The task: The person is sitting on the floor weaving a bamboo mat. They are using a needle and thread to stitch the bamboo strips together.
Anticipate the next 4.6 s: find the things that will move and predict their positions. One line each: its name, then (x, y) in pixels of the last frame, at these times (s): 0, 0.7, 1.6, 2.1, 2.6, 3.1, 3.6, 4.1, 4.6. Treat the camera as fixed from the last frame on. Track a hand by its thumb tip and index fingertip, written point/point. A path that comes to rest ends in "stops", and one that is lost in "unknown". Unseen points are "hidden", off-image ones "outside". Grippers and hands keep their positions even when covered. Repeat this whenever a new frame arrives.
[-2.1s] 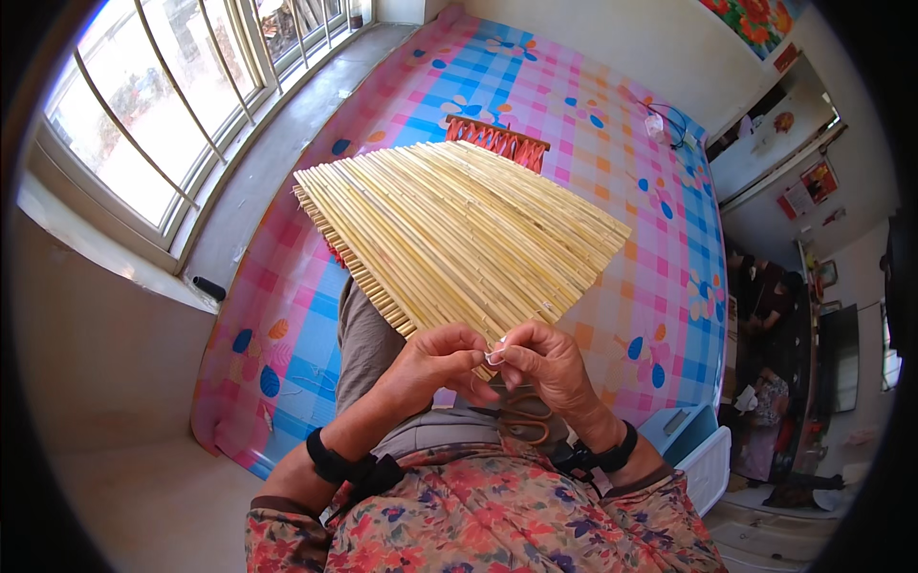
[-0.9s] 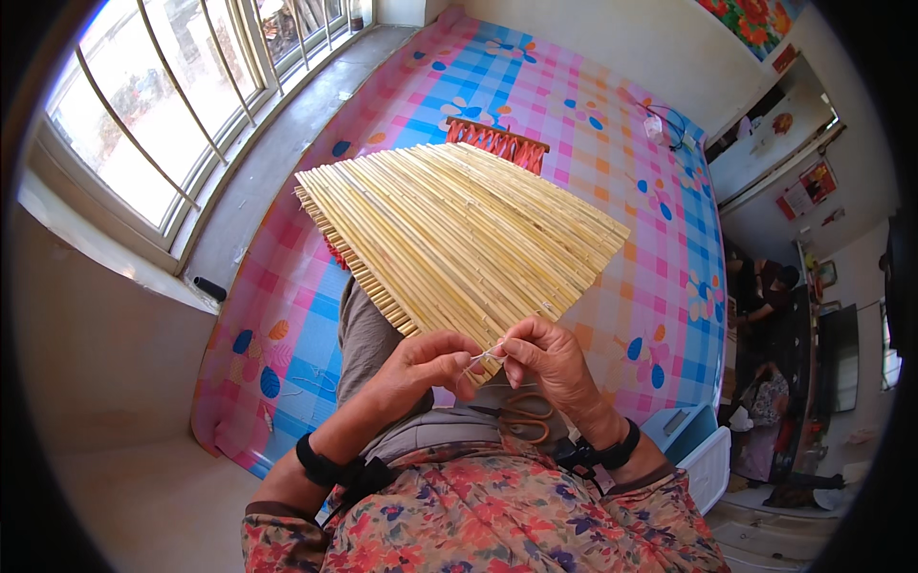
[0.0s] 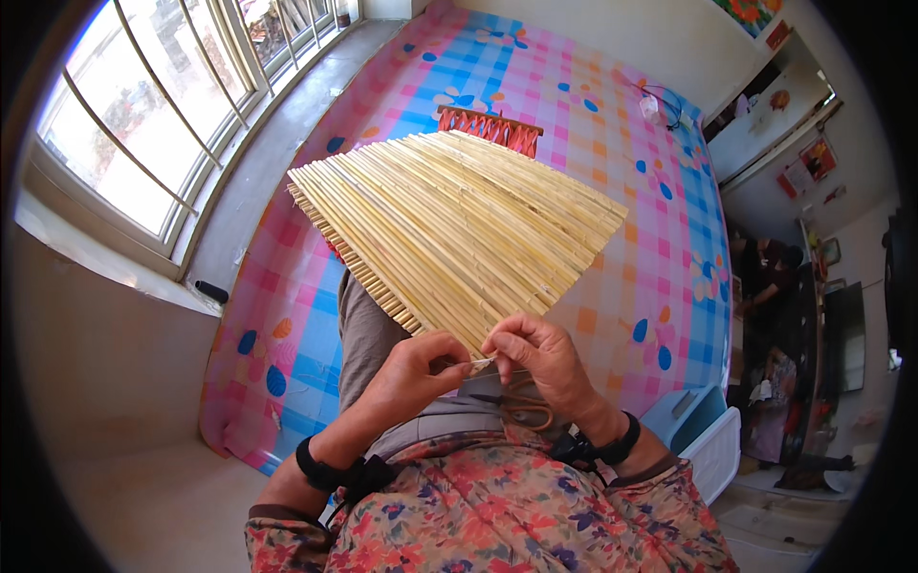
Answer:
bamboo stick mat: (459, 226) (454, 228) (437, 227) stops
white thread: (479, 364) (443, 387) (447, 364) (455, 357) (462, 362) (461, 357) stops
left hand: (470, 366)/(467, 366) (427, 400)/(427, 399) (433, 372)/(434, 373) (447, 361)/(448, 365) (453, 360)/(454, 365) (454, 362)/(453, 365) (445, 375)/(440, 371) (437, 385)/(436, 380) (438, 373)/(433, 371)
right hand: (498, 335)/(489, 337) (479, 368)/(472, 352) (467, 366)/(462, 356) (467, 364)/(464, 354) (470, 363)/(464, 353) (471, 354)/(466, 341) (470, 342)/(470, 338) (465, 339)/(459, 346) (467, 334)/(461, 346)

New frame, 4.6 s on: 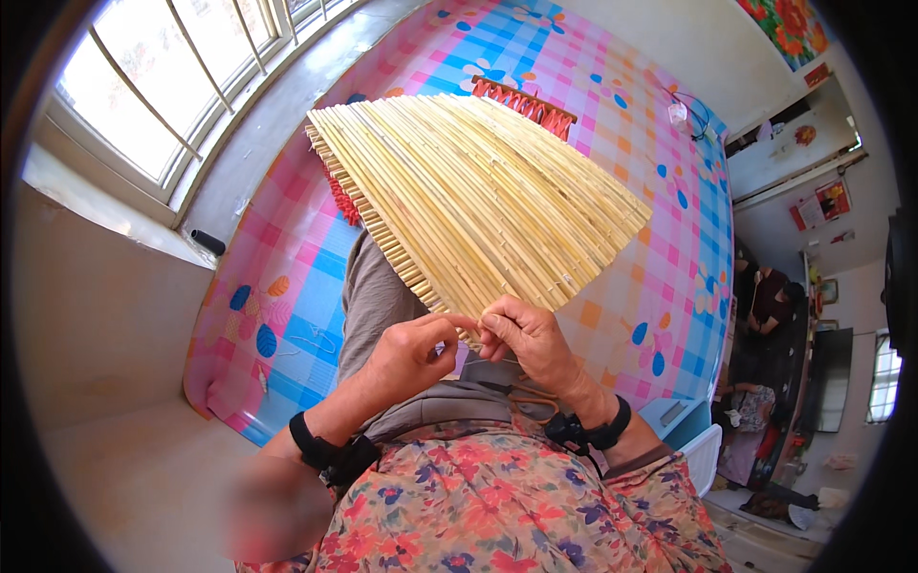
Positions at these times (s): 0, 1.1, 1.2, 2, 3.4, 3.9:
white thread: (470, 337) (457, 353) (456, 354) (456, 354) (444, 360) (448, 362)
left hand: (451, 353)/(446, 352) (440, 358)/(434, 355) (439, 358)/(433, 356) (433, 356)/(437, 355) (420, 347)/(422, 350) (430, 348)/(432, 351)

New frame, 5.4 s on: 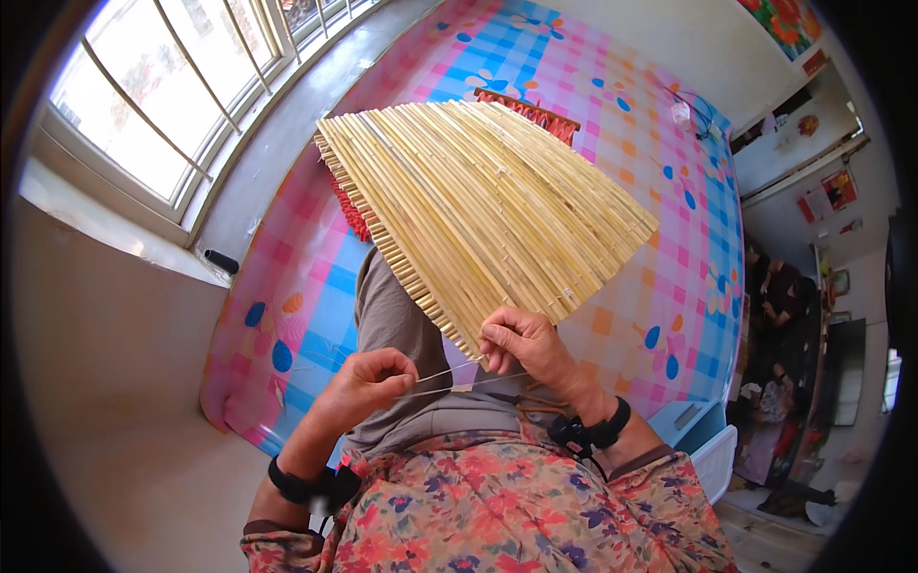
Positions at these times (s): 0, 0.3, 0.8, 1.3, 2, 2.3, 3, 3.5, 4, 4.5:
bamboo stick mat: (482, 211) (475, 214) (470, 217) (475, 217) (487, 216) (489, 215) (488, 216) (475, 217) (463, 213) (464, 213)
white thread: (446, 374) (462, 367) (459, 372) (478, 360) (475, 361) (476, 361) (473, 364) (482, 353) stops
left hand: (412, 376)/(414, 378) (433, 372)/(433, 370) (447, 355)/(436, 338) (470, 371)/(470, 364) (462, 361)/(467, 368) (462, 360)/(467, 368) (461, 370)/(464, 376) (470, 366)/(476, 365) (479, 362)/(484, 361) (480, 362)/(482, 363)
right hand: (485, 325)/(479, 337) (492, 322)/(485, 330) (496, 320)/(489, 329) (489, 321)/(482, 329) (483, 321)/(477, 331) (482, 323)/(476, 333) (485, 320)/(478, 331) (504, 320)/(496, 312) (486, 356)/(483, 344) (495, 346)/(496, 344)

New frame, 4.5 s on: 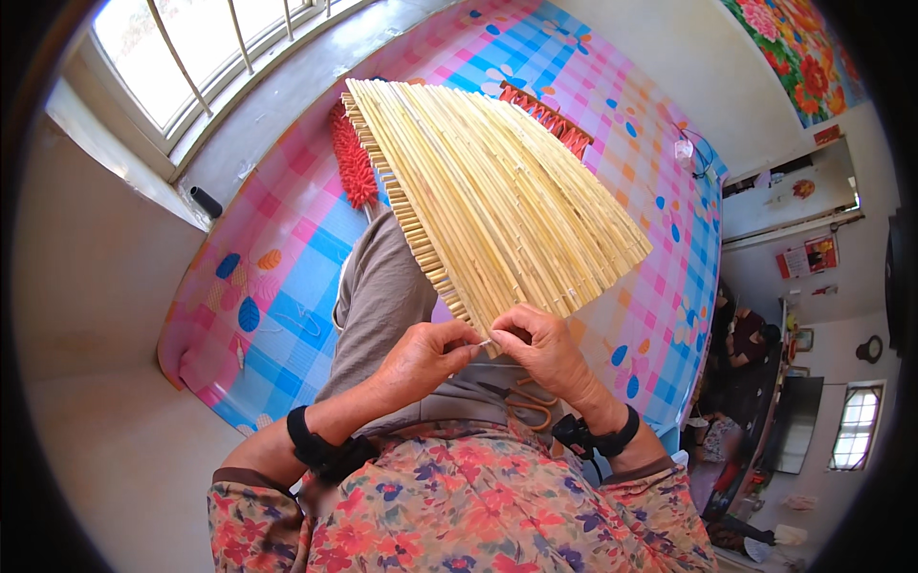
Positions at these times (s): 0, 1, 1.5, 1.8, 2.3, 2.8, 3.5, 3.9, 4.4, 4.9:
white thread: (483, 342) (484, 338) (484, 344) (481, 349) (466, 349) (477, 354) (469, 342) (472, 326) (474, 323) (490, 360)
left hand: (477, 349)/(477, 351) (477, 349)/(479, 345) (475, 355)/(473, 353) (471, 366)/(470, 368) (455, 347)/(454, 351) (475, 343)/(475, 359) (441, 334)/(445, 343) (474, 343)/(453, 347) (463, 319)/(455, 336) (478, 388)/(484, 384)
right hand: (496, 334)/(497, 332) (491, 341)/(493, 335) (494, 330)/(497, 326) (487, 334)/(491, 331) (479, 352)/(476, 339) (470, 349)/(475, 345) (517, 405)/(516, 393) (506, 412)/(504, 400) (504, 408)/(505, 390) (518, 415)/(523, 387)

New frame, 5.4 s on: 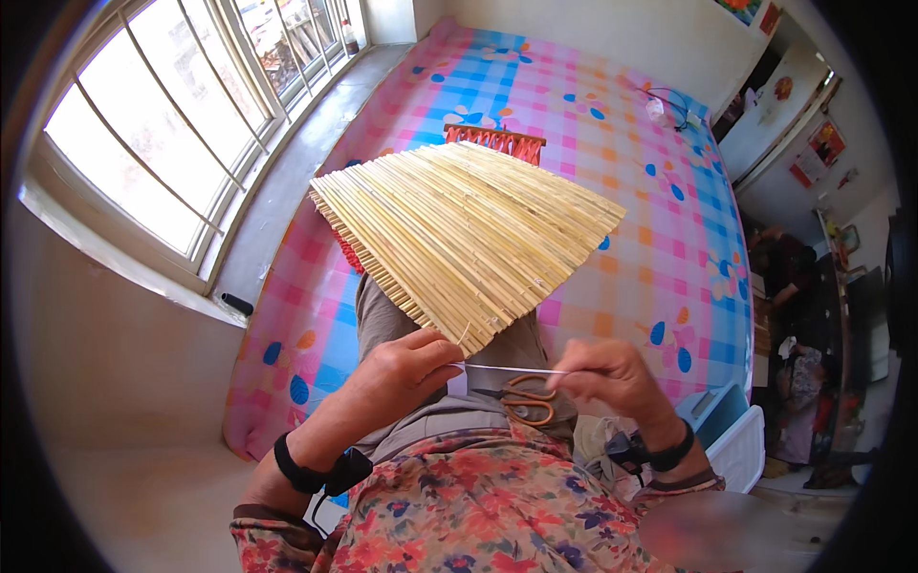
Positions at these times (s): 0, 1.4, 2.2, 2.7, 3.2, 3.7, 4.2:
white thread: (502, 368) (551, 347) (518, 353) (470, 307) (472, 313) (471, 310) (464, 308)
left hand: (450, 368)/(458, 358) (515, 375)/(538, 321) (494, 369)/(499, 366) (485, 373)/(492, 369) (492, 371)/(500, 364) (493, 371)/(503, 361) (476, 359)/(478, 351)
right hand: (562, 381)/(551, 385) (602, 357)/(596, 345) (550, 355)/(554, 340) (495, 370)/(489, 350) (507, 348)/(492, 350) (503, 386)/(488, 366) (527, 367)/(520, 343)

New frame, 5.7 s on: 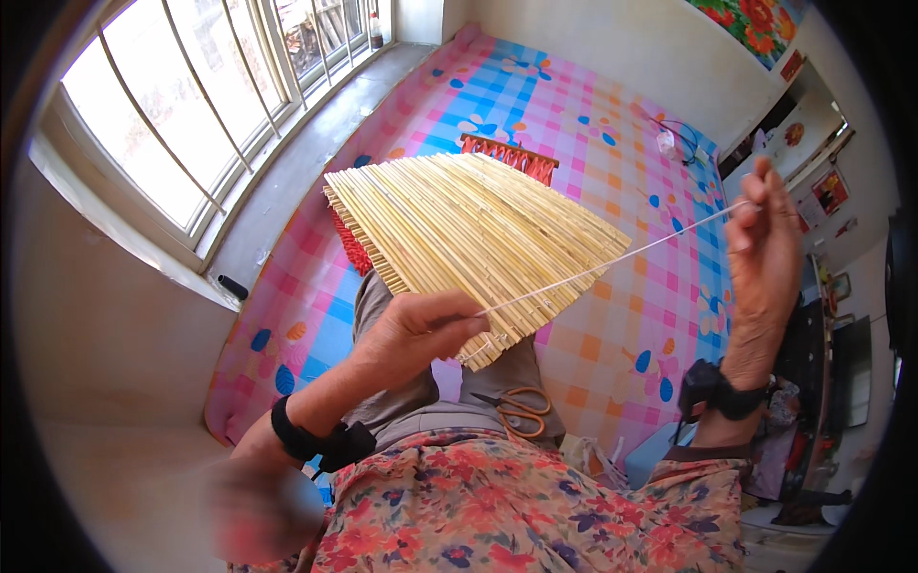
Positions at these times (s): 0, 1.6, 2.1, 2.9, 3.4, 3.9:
bamboo stick mat: (473, 244) (474, 240) (475, 225) (470, 227) (463, 229) (463, 231)
white thread: (610, 264) (508, 325) (505, 307) (479, 301) (469, 324) (478, 339)
metal sewing needle: (749, 201) hidden (506, 260) (500, 256) (458, 317) (480, 335)
left hand: (479, 330)/(484, 330) (462, 326)/(474, 297) (462, 293)/(469, 280) (449, 297)/(450, 288) (448, 314)/(454, 304) (448, 311)/(453, 301)
right hand: (780, 177)/(756, 158) (591, 252)/(582, 245) (507, 275)/(506, 264) (490, 272)/(492, 257) (481, 325)/(471, 309) (498, 339)/(494, 324)

